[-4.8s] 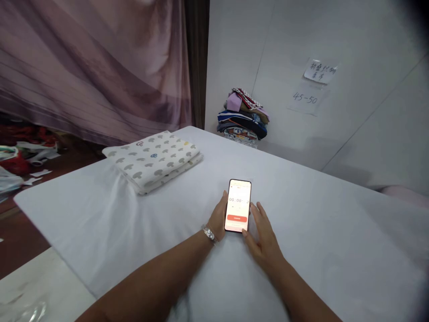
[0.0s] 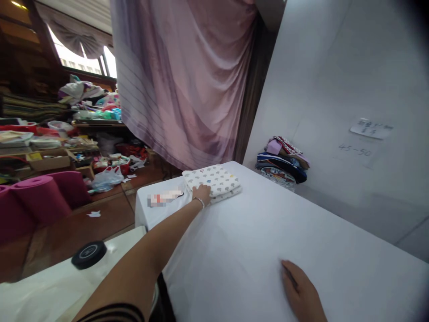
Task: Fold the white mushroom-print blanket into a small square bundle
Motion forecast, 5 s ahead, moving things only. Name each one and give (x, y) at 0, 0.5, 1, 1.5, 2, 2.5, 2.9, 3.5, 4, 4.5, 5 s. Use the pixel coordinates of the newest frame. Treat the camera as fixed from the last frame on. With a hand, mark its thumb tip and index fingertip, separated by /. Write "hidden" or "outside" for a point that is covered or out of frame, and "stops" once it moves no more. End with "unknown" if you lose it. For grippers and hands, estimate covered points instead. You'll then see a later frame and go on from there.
white mushroom-print blanket: (213, 180) (253, 203) (289, 272) (317, 293) (321, 278) (364, 315) outside (323, 300) (346, 310) outside outside
left hand: (210, 197)/(211, 191) (264, 226)/(260, 223) (270, 238)/(264, 229) (293, 264)/(283, 249) (284, 256)/(279, 245) (306, 270)/(310, 264) (279, 244)/(278, 236) (291, 235)/(290, 229) (298, 274)/(309, 275) outside outside
right hand: (285, 275)/(282, 263) (309, 264)/(304, 251) (323, 265)/(325, 256) (357, 274)/(365, 263) (286, 307)/(291, 255) outside outside (392, 301)/(375, 278) outside outside outside

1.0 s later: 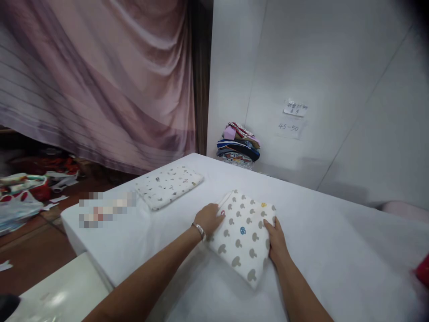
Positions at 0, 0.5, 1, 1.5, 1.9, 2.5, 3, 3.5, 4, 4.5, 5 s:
white mushroom-print blanket: (243, 235) (261, 242) (261, 230) (283, 242) (285, 251) (270, 244) (278, 244) (272, 256) (277, 267) (273, 281) (274, 279)
left hand: (226, 214)/(222, 209) (242, 228)/(237, 220) (236, 225)/(234, 218) (248, 228)/(251, 223) (234, 217)/(234, 211) (245, 207)/(244, 202) (246, 234)/(253, 231) (262, 321)/(269, 308) outside (239, 211)/(239, 206) (253, 209)/(250, 210)
right hand: (264, 220)/(267, 213) (284, 218)/(290, 208) (234, 262)/(239, 222) (338, 247)/(332, 236) (394, 314)/(403, 306) (306, 226)/(298, 216) (335, 249)/(328, 243) (361, 317)/(350, 304) outside outside outside/(292, 319)

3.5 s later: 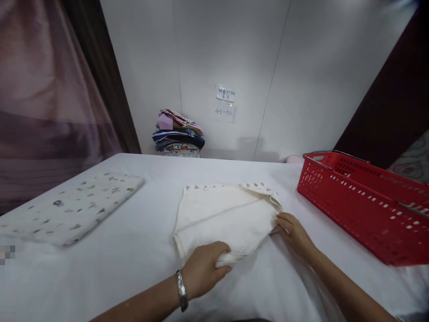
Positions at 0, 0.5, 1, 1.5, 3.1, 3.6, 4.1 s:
white mushroom-print blanket: (227, 222) (230, 226) (230, 239) (230, 236) (267, 234) (225, 248) (226, 247)
left hand: (227, 268)/(230, 257) (263, 288)/(262, 279) (194, 199)/(192, 195) (205, 192)/(203, 194) (186, 213)/(193, 212) (190, 219)/(194, 227) unknown
right hand: (278, 227)/(273, 223) (261, 250)/(251, 252) (258, 273)/(247, 256) (254, 267)/(244, 253) unknown

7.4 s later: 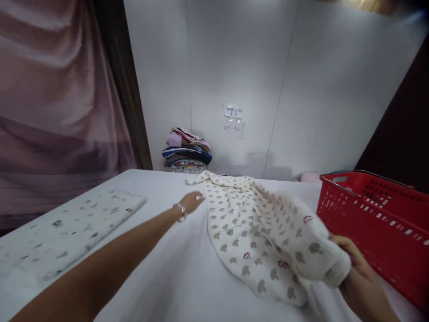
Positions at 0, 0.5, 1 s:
white mushroom-print blanket: (261, 231) (263, 236) (201, 242)
left hand: (206, 198)/(205, 198) (232, 236)/(227, 228) (134, 214)/(132, 210)
right hand: (329, 252)/(331, 244) (319, 232)/(325, 226) outside/(317, 320)

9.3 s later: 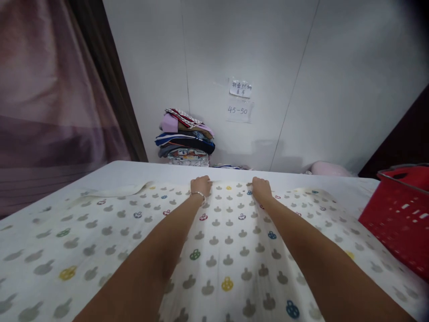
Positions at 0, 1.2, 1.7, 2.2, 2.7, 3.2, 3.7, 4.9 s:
white mushroom-print blanket: (225, 246) (212, 248) (200, 268) (191, 299) (169, 272) (175, 247) (165, 262) (173, 263)
left hand: (211, 184)/(210, 185) outside/(191, 293) unknown
right hand: (256, 187)/(253, 185) (389, 306)/(378, 283) outside outside outside outside unknown

